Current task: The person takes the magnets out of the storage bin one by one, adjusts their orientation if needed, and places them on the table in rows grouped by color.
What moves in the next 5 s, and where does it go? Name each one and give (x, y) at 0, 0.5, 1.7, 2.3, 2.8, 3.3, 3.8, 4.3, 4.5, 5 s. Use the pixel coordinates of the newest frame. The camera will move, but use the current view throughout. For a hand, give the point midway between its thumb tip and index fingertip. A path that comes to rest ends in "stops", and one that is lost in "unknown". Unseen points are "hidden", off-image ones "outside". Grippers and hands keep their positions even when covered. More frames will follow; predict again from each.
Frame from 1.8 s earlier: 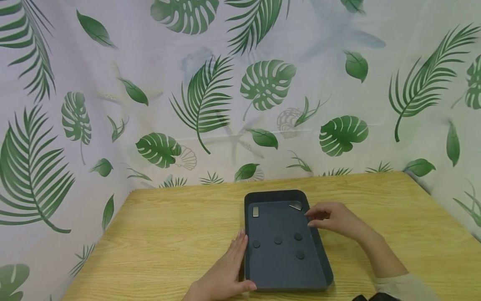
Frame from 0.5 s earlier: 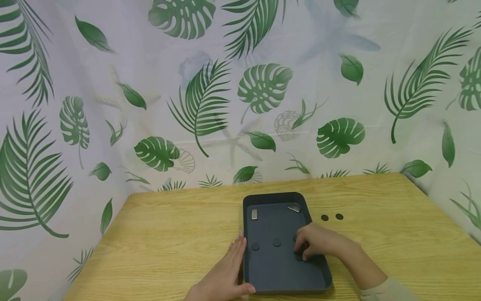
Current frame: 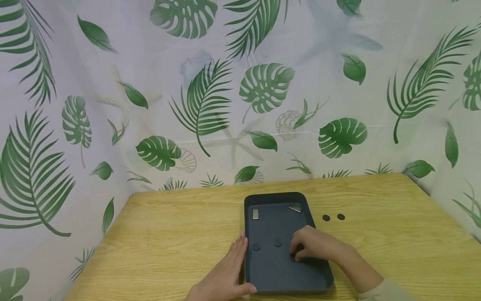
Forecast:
round black magnet: (294, 258) (287, 261) (289, 249) (298, 234) (327, 211) (359, 200) (354, 205) (356, 211) stops
right hand: (295, 249) (288, 253) (290, 241) (301, 229) (327, 208) (354, 198) (350, 201) (352, 207) stops

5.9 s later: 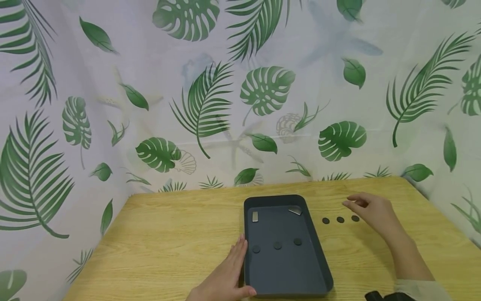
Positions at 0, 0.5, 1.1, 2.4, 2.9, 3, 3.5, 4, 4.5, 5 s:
round black magnet: (298, 242) (298, 242) (298, 242) (298, 242) (298, 241) (298, 242) (294, 250) (284, 268) (282, 270) (281, 272)
right hand: (343, 196) (337, 193) (320, 203) (296, 229) (298, 234) (299, 235) (295, 244) (285, 261) stops

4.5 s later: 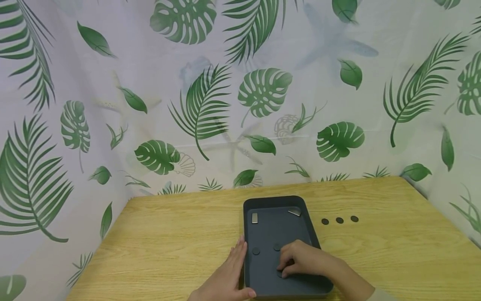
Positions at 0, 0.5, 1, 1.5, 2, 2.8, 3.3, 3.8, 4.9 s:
round black magnet: (280, 271) (280, 273) (285, 262) (299, 240) (321, 228) (330, 237) stops
right hand: (283, 264) (284, 263) (288, 253) (303, 235) (321, 224) (328, 232) (330, 233) (327, 226) (310, 221)

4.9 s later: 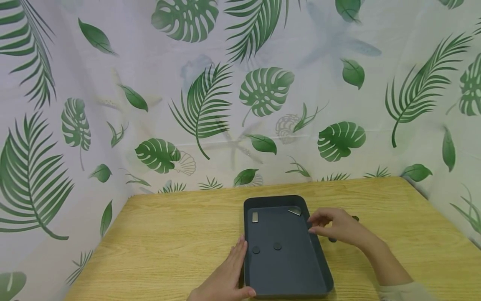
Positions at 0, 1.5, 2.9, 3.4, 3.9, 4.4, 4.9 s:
round black magnet: (277, 246) (277, 246) (278, 269) (282, 264) (289, 249) (311, 235) (334, 227)
right hand: (311, 221) (281, 233) (282, 259) (285, 254) (291, 242) (312, 229) (332, 223)

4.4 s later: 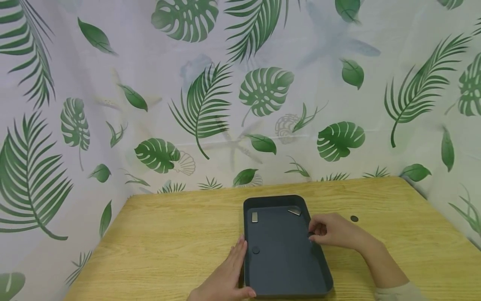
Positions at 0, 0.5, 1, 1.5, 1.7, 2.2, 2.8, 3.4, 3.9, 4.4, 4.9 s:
round black magnet: (310, 235) (333, 226) (346, 229) (348, 234) stops
right hand: (311, 229) (331, 223) (343, 224) (345, 229) (345, 229) (342, 226) (332, 210) (311, 213) (294, 214) (265, 216) (258, 225)

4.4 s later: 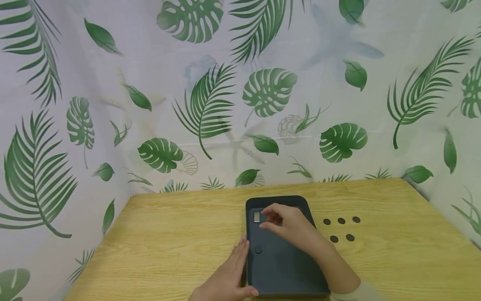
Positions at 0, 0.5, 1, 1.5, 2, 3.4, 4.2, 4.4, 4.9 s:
round black magnet: (258, 250) (258, 250) (258, 250) (258, 251) (259, 254) (265, 245) (304, 232) (317, 226) (353, 218)
right hand: (267, 216) (261, 225) (260, 238) (261, 246) (265, 247) (269, 238) (305, 226) (317, 221) (350, 215)

